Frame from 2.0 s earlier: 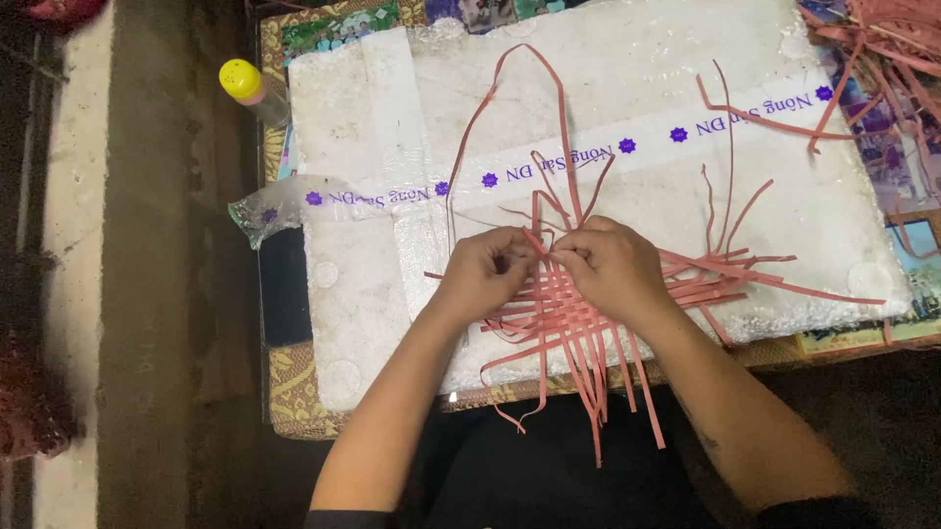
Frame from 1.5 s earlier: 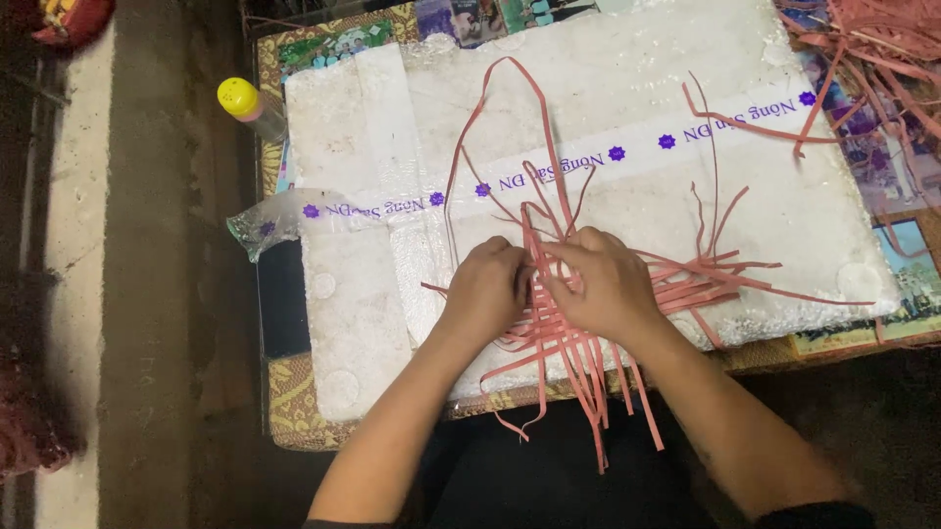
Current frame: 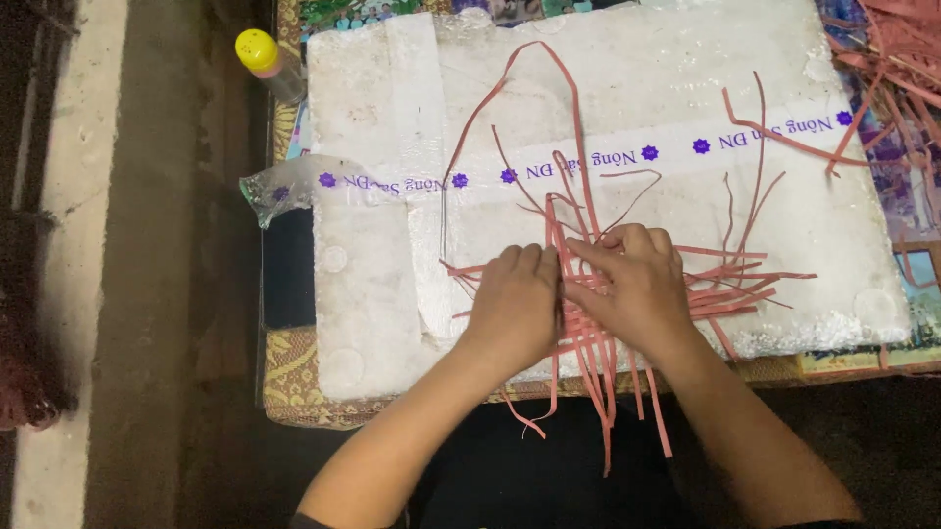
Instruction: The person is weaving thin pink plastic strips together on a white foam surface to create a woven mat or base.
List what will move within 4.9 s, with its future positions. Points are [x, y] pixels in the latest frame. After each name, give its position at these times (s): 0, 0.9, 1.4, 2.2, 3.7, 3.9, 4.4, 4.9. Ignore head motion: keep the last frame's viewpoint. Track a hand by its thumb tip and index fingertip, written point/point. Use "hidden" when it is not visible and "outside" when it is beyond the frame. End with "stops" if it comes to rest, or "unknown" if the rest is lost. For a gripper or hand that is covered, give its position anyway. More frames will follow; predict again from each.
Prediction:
woven pink strip mat: [576, 304] [591, 293] [593, 291] [593, 296] [585, 301] [585, 301] [585, 307] [569, 309]
left hand: [554, 303]/[550, 254] [578, 307]/[553, 253] [599, 318]/[555, 263] [598, 315]/[558, 274] [585, 327]/[550, 277] [586, 323]/[551, 278] [579, 362]/[557, 344] [622, 474]/[587, 415]
right hand: [563, 290]/[571, 245] [576, 289]/[607, 250] [574, 287]/[609, 254] [577, 287]/[615, 266] [586, 287]/[591, 273] [588, 289]/[590, 274] stops

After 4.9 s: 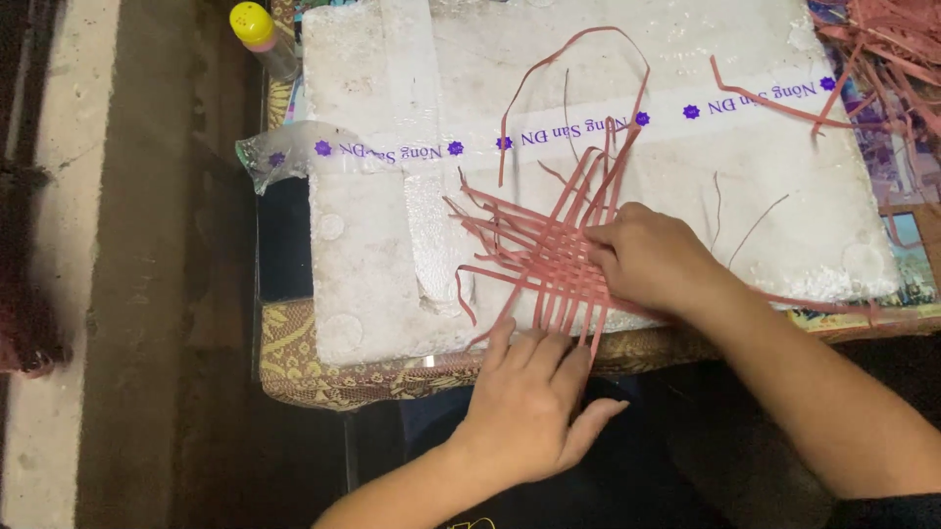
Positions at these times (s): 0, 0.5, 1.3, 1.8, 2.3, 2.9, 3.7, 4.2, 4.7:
woven pink strip mat: [566, 260] [575, 269] [545, 267] [546, 261] [538, 255] [531, 250] [534, 252] [554, 259] [569, 255]
left hand: [622, 404]/[586, 351] [588, 361]/[597, 328] [595, 381]/[605, 353] [542, 273]/[509, 245] [540, 272]/[518, 248] [534, 266]/[518, 263] [535, 266]/[522, 271] [550, 299]/[527, 280] [544, 315]/[537, 303]
right hand: [590, 249]/[583, 235] [597, 257]/[592, 241] [571, 303]/[574, 265] [569, 305]/[567, 253] [530, 243]/[525, 227] [544, 242]/[533, 227] [546, 237]/[539, 235] [586, 352]/[577, 289] [642, 289]/[612, 264]

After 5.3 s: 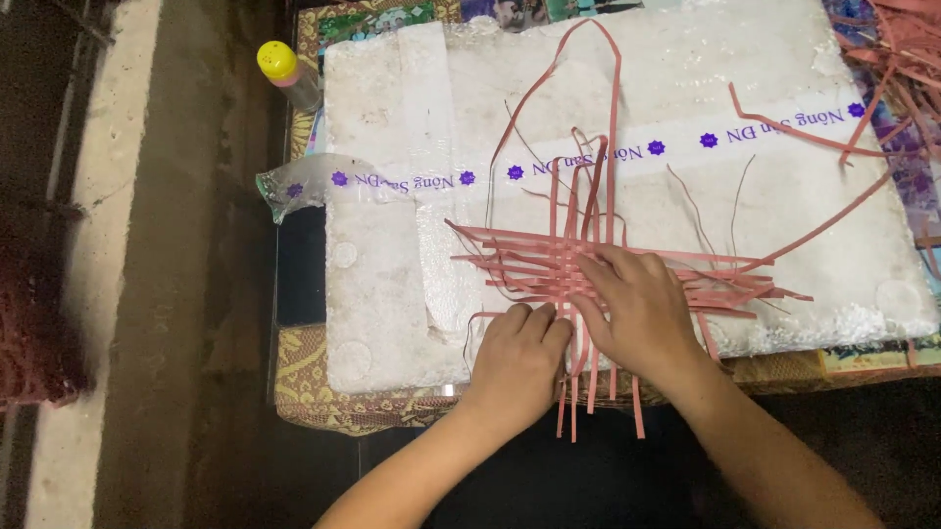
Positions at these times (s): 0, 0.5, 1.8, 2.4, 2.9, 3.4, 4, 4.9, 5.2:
woven pink strip mat: [585, 275] [582, 275] [585, 272] [593, 273] [588, 275] [592, 280] [566, 285] [559, 277] [560, 276]
left hand: [543, 354]/[561, 330] [541, 343]/[561, 327] [555, 266]/[552, 246] [559, 275]/[555, 257] [573, 280]/[558, 258] [579, 290]/[579, 270] [526, 335]/[535, 312] [515, 315]/[525, 305] [521, 312]/[528, 305]
right hand: [575, 296]/[577, 255] [567, 295]/[571, 256] [571, 292]/[588, 241] [596, 299]/[613, 246] [596, 287]/[618, 246] [624, 330]/[620, 272] [566, 323]/[557, 311] [555, 313]/[548, 311] [558, 309]/[543, 305]

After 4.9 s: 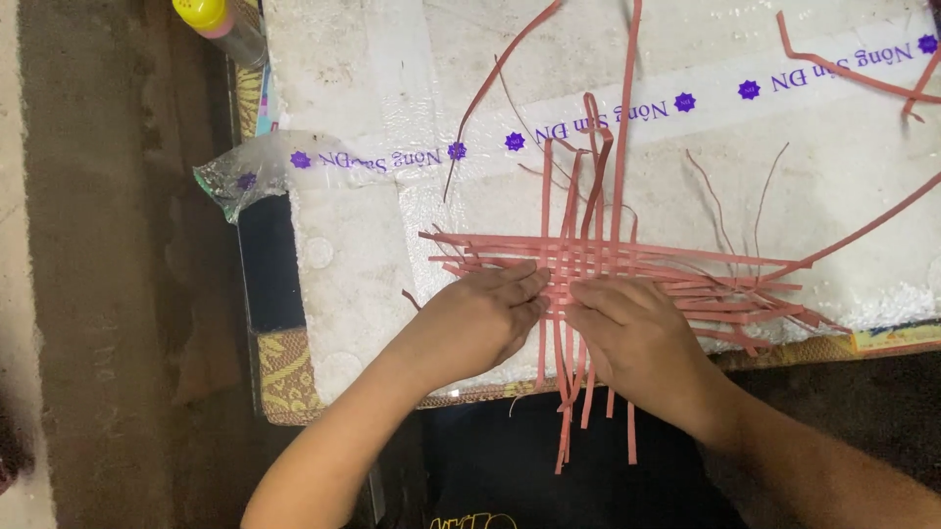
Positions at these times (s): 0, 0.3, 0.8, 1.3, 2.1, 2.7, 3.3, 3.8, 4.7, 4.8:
woven pink strip mat: [578, 275] [580, 275] [580, 279] [585, 278] [600, 279] [601, 278] [594, 281] [591, 271] [595, 279] [595, 281]
left hand: [528, 321]/[539, 306] [535, 318]/[542, 306] [543, 319]/[551, 310] [559, 310]/[564, 309] [564, 316]/[570, 311] [570, 317]/[581, 310] [574, 282]/[563, 247] [586, 284]/[566, 241] [586, 284]/[573, 248] [585, 288]/[574, 252]
right hand: [576, 320]/[567, 316] [580, 318]/[562, 312] [619, 318]/[611, 300] [609, 321]/[611, 311] [639, 320]/[629, 297] [646, 318]/[641, 312] [607, 279]/[613, 237] [598, 278]/[607, 240] [610, 276]/[613, 254] [615, 275]/[618, 260]

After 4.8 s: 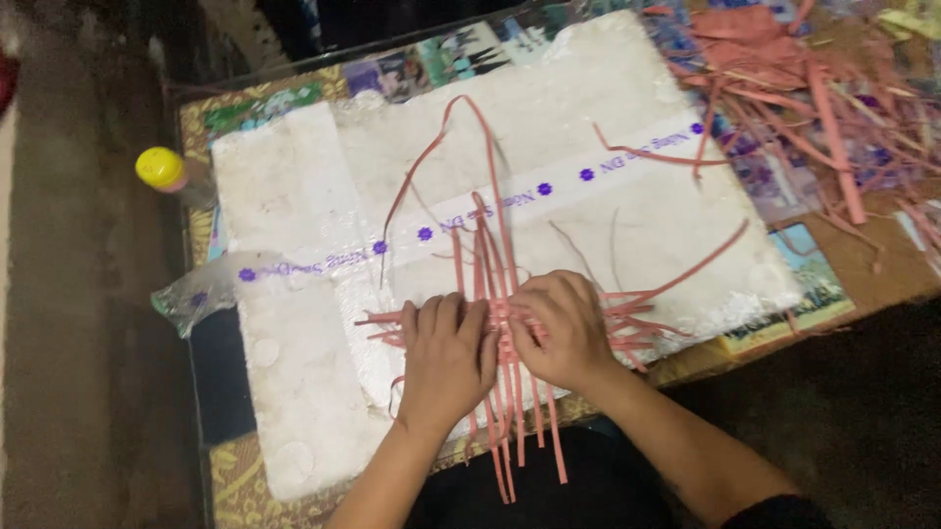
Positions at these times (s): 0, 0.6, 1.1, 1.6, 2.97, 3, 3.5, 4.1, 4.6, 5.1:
single pink plastic strip: [654, 156] [654, 156] [668, 154] [779, 49] [439, 478] [440, 483] [427, 500] [431, 506] [772, 401] [637, 401]
left hand: [495, 333]/[482, 307] [501, 346]/[502, 342] [509, 352]/[506, 351] [504, 355]/[498, 356] [336, 462]/[347, 439] [328, 465]/[338, 443] [260, 456]/[275, 428] [215, 440]/[201, 413] [312, 437]/[310, 429] [529, 378]/[544, 357]
right hand: [513, 318]/[511, 305] [791, 179]/[781, 175] [709, 159]/[696, 172] [759, 116]/[762, 96] [558, 509]/[536, 494] [559, 513]/[536, 498] outside outside [686, 404]/[674, 408] [560, 382]/[550, 369]

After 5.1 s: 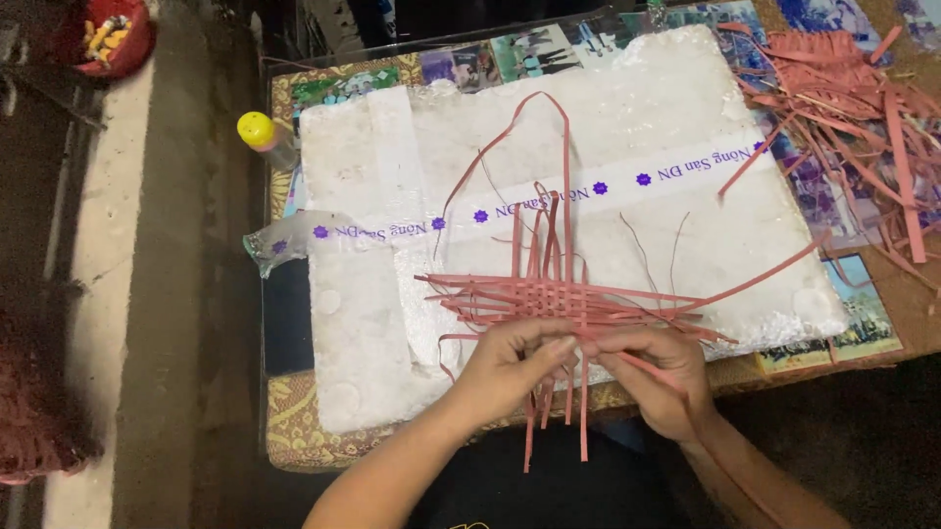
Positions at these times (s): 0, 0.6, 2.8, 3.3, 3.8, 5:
woven pink strip mat: [551, 304] [551, 304] [551, 304] [551, 304] [551, 304] [574, 288]
single pink plastic strip: [669, 382] hidden hidden hidden [863, 348] [850, 337]
left hand: [570, 348]/[585, 334] [535, 314]/[539, 321] [416, 336]/[403, 310] [407, 350]/[391, 317] [370, 353]/[340, 326] [586, 303]/[593, 262]
right hand: [597, 358]/[590, 344] [580, 351]/[581, 316] unknown

